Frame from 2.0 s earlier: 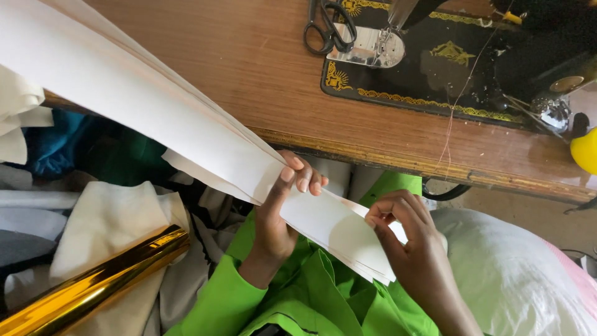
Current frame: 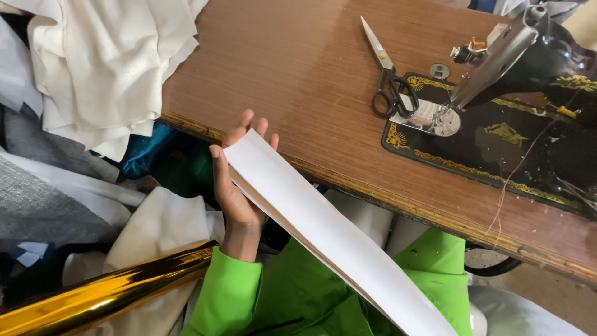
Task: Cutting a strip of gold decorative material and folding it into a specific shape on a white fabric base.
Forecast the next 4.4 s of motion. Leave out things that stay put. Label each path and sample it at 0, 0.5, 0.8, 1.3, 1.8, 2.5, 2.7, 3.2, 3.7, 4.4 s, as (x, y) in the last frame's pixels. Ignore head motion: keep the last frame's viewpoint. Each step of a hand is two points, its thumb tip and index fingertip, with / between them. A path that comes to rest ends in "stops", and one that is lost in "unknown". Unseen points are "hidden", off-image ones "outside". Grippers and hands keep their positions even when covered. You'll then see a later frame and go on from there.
stack of gold foil strips with white backing: (340, 241) (335, 242) (339, 243) (343, 231) (341, 225) (325, 236) (330, 240) (333, 239) (333, 239) (339, 224)
left hand: (211, 147)/(241, 129) (209, 142)/(223, 132) (195, 150)/(230, 121) (274, 164)/(281, 133) (259, 149)/(274, 135) (197, 144)/(205, 138) (199, 149)/(213, 161) (209, 146)/(218, 132) (202, 143)/(213, 154) (291, 173)/(297, 156)

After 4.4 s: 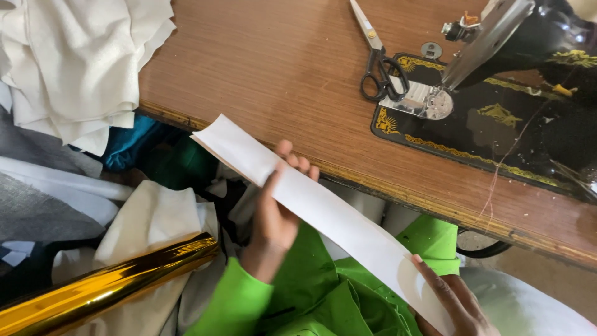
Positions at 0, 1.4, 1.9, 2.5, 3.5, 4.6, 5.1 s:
stack of gold foil strips with white backing: (331, 217) (299, 194) (316, 228) (322, 222) (325, 222) (313, 210) (302, 214)
left hand: (279, 166)/(285, 147) (286, 166)/(295, 145) (188, 127)/(213, 155) (218, 153)/(241, 122) (250, 157)/(269, 126) (215, 148)/(213, 126) (218, 157)/(219, 144)
right hand: (422, 310)/(416, 257) (361, 288)/(375, 233) (376, 308)/(390, 254) (385, 313)/(395, 258) (374, 318)/(392, 264) (511, 282)/(480, 261) (502, 277)/(458, 263)

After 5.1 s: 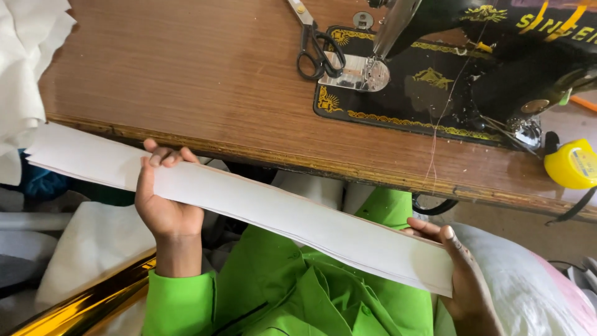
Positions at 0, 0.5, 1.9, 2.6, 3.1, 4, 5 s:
stack of gold foil strips with white backing: (252, 203) (259, 196) (267, 196) (263, 197) (255, 194) (260, 204) (281, 206)
left hand: (147, 158)/(146, 144) (148, 168)/(136, 161) (169, 177)/(160, 170) (165, 177)/(159, 171) (162, 178)/(153, 170) (155, 178)/(144, 167) (156, 174)/(148, 165)
right hand: (448, 228)/(411, 222) (502, 248)/(448, 196) (486, 236)/(476, 203) (478, 243)/(480, 212) (483, 240)/(470, 226) (443, 238)/(451, 240) (461, 243)/(468, 243)

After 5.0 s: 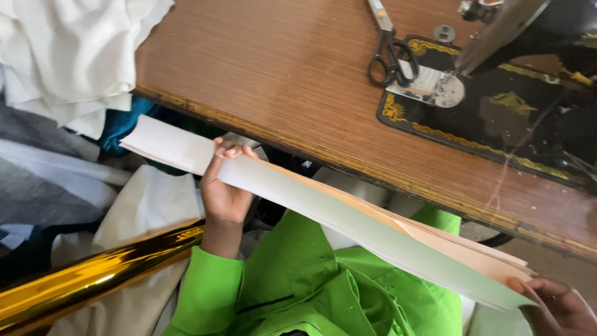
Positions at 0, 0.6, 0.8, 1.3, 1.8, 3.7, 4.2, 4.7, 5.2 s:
stack of gold foil strips with white backing: (322, 205) (314, 206) (314, 206) (372, 247) (341, 272) (294, 210) stops
square piece of white fabric: (65, 47) (65, 47) (65, 47) (65, 47) (65, 47) outside outside (205, 16) (236, 40)
left hand: (223, 152)/(217, 143) (226, 157)/(216, 147) (229, 157)/(222, 147) (296, 185)/(290, 176) (298, 243)/(305, 222) (113, 24)/(38, 16) outside (307, 61)/(304, 45) (250, 70)/(247, 61)
right hand: (514, 283)/(523, 285) (524, 298)/(531, 289) (529, 301)/(533, 291) (467, 307)/(475, 268) (394, 281)/(399, 282) unknown

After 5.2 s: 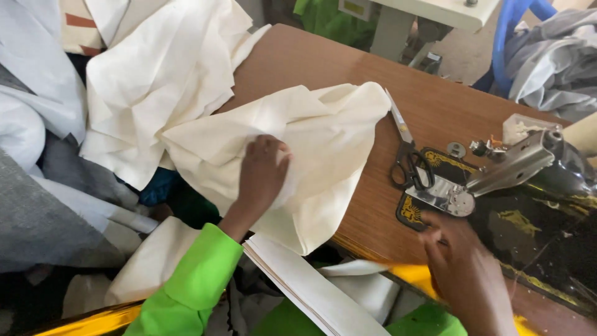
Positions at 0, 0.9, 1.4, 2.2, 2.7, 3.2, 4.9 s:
stack of gold foil strips with white backing: (312, 291) (312, 291) (312, 291) (375, 308) (336, 258) stops
square piece of white fabric: (289, 154) (279, 133) (276, 131) (278, 134) (318, 155) (321, 164) (324, 169)
black-handled scissors: (408, 149) (426, 262) (486, 303) (483, 249) stops
left hand: (288, 160)/(287, 153) (288, 133)/(287, 111) (288, 132)/(287, 111) (292, 134)/(289, 112) (314, 160)/(319, 149) (271, 101)/(273, 100) (222, 82)/(222, 79)
right hand: (425, 236)/(423, 220) (436, 315)/(441, 315) outside outside/(442, 334) (333, 256)/(362, 209) (381, 270)/(384, 262) (404, 267)/(414, 274)

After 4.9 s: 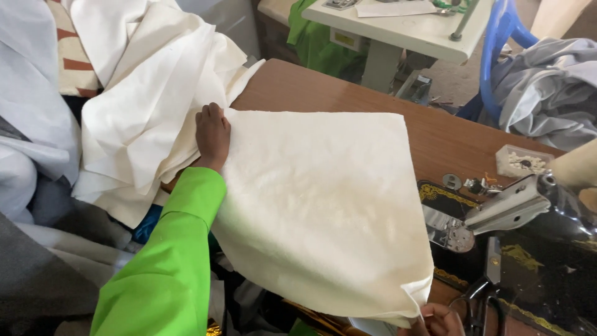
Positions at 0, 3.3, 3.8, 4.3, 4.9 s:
stack of gold foil strips with white backing: (322, 319) (334, 209) (332, 192) (326, 185) (336, 180)
square piece of white fabric: (322, 205) (328, 194) stops
left hand: (219, 118)/(218, 116) (324, 114)/(321, 97) (326, 115)/(326, 98) (327, 105)/(328, 103) (342, 120)/(338, 118)

